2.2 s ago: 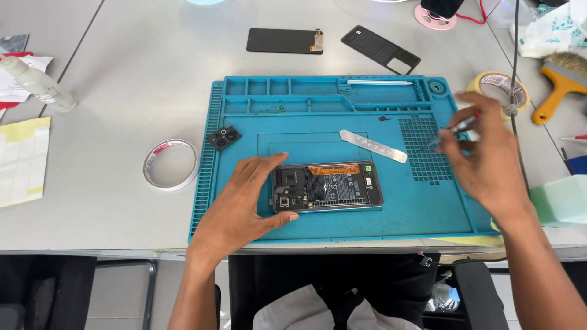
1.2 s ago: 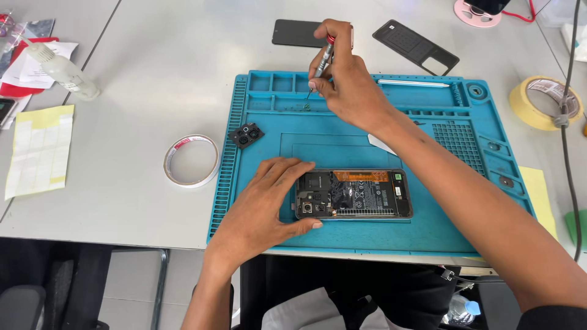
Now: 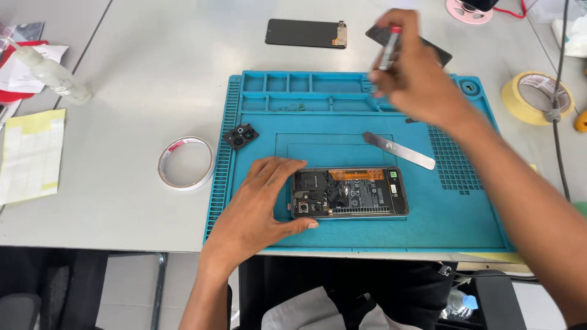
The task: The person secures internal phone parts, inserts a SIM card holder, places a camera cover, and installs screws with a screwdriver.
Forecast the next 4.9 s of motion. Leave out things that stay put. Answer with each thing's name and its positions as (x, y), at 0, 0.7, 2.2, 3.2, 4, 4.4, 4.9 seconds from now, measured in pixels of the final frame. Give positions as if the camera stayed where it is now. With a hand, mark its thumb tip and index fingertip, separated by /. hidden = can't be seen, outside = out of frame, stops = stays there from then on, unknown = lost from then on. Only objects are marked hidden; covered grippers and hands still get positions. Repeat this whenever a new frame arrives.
silver precision screwdriver with red cap: (387, 55) (506, 134) (321, 89) (330, 155) (315, 177) (308, 172) (295, 65)
left hand: (317, 224)/(305, 167) (317, 223)/(308, 164) (314, 229)/(299, 169) (314, 226)/(296, 174) (314, 227)/(295, 176) (313, 227)/(295, 185) (316, 226)/(297, 174)
right hand: (378, 78)/(383, 25) (507, 138)/(498, 108) (310, 110)/(319, 60) (314, 170)/(334, 132) (311, 192)/(307, 159) (314, 181)/(290, 159) (288, 82)/(288, 43)

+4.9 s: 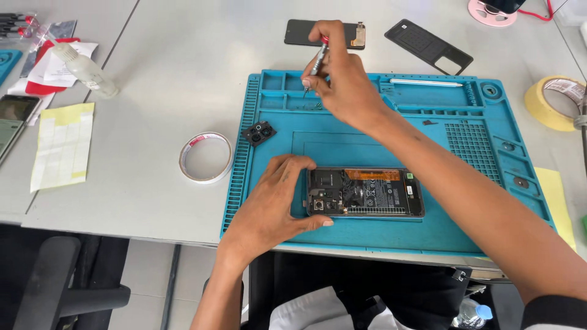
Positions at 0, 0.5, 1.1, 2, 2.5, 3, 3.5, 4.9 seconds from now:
silver precision screwdriver with red cap: (316, 64) (348, 83) (354, 165) (352, 167) (353, 168) (334, 202) (332, 194) (410, 143)
left hand: (332, 223)/(314, 171) (331, 222)/(313, 172) (335, 236)/(317, 171) (336, 234)/(317, 171) (336, 234)/(317, 171) (334, 233)/(316, 172) (336, 232)/(323, 174) (361, 138)/(349, 125)
right hand: (308, 81)/(312, 43) (330, 101)/(348, 58) (334, 177)/(357, 145) (334, 178)/(359, 145) (336, 180)/(359, 147) (333, 205)/(325, 197) (331, 215)/(323, 188) (374, 164)/(424, 111)

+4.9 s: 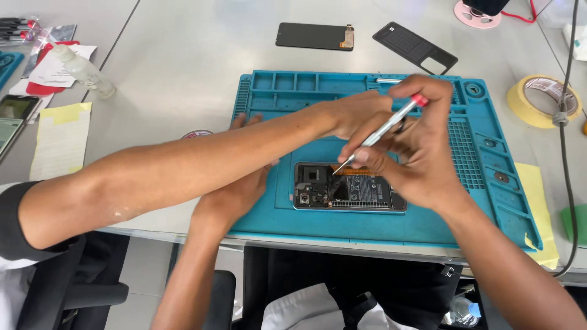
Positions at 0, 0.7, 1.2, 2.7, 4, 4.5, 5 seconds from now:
silver precision screwdriver with red cap: (382, 131) (455, 120) (349, 170) (344, 179) (333, 218) (346, 214) (374, 140)
square camera lens cover, light blue with black underside: hidden (288, 192) (315, 189) (319, 192) (312, 194) (309, 194) (308, 206)
left hand: (348, 133)/(337, 120) (399, 120)/(394, 131) (300, 180)/(329, 168) (315, 184)/(314, 174) (299, 202)/(302, 201) (304, 215)/(298, 203) (312, 226)/(307, 185)
right hand: (350, 152)/(392, 100) (412, 117)/(417, 107) (322, 195)/(317, 163) (325, 196)/(319, 181) (332, 219)/(331, 193) (331, 211)/(322, 200) (345, 149)/(347, 162)

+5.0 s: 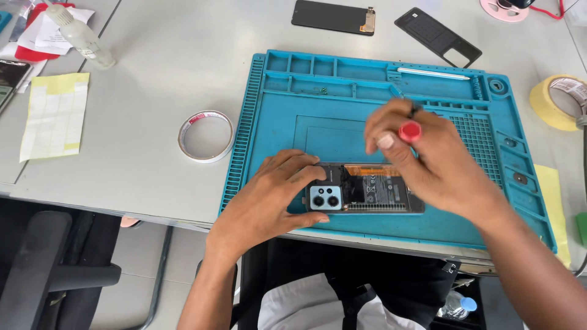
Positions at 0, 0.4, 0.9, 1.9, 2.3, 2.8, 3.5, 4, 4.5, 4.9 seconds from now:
silver precision screwdriver with red cap: (407, 134) (362, 53) (322, 52) (333, 163) (334, 162) (334, 166) (314, 201) (318, 194) (310, 200) (307, 201)
left hand: (326, 219)/(323, 177) (319, 222)/(325, 183) (322, 222)/(325, 176) (320, 230)/(309, 175) (321, 229)/(310, 176) (320, 227)/(309, 178) (320, 221)/(307, 178) (318, 221)/(311, 171) (315, 219)/(309, 177) (314, 219)/(308, 178)
right hand: (377, 141)/(372, 155) (344, 75)/(350, 54) (316, 69)/(318, 20) (318, 179)/(333, 138) (318, 177)/(335, 140) (319, 183)/(336, 144) (316, 213)/(306, 198) (308, 212)/(302, 186) (303, 220)/(291, 190) (314, 209)/(291, 195)

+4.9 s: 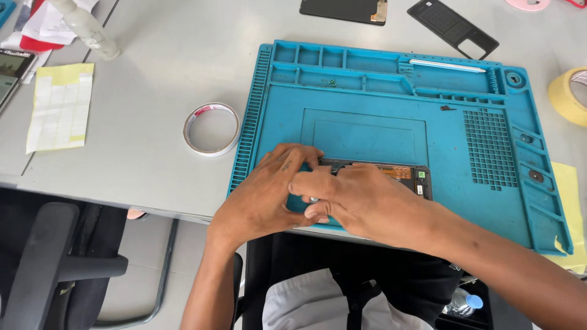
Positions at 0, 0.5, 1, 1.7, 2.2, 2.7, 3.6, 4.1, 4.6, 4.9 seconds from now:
silver precision screwdriver with red cap: (314, 198) (370, 51) (361, 48) (387, 88) (419, 87) (389, 118) (373, 160) (372, 161) (374, 163) (375, 175)
right hand: (321, 206)/(298, 192) (353, 75)/(371, 20) (348, 68)/(361, 18) (372, 107)/(384, 76) (397, 100)/(411, 87) (372, 136)/(389, 90) (355, 183)/(366, 129) (356, 180)/(369, 131) (359, 182)/(370, 134) (353, 201)/(367, 152)

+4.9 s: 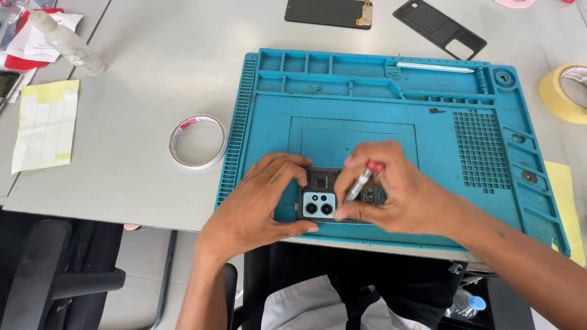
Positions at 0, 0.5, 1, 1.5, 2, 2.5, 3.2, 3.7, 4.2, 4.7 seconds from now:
silver precision screwdriver with red cap: (358, 186) (355, 208) (355, 216) (354, 208) (377, 162) (396, 114) (365, 148) stops
right hand: (337, 212)/(347, 163) (356, 217)/(338, 204) (337, 225)/(344, 218) (343, 224)/(340, 197) (362, 182)/(363, 158) (378, 131)/(397, 87) (346, 155)/(372, 121) stops

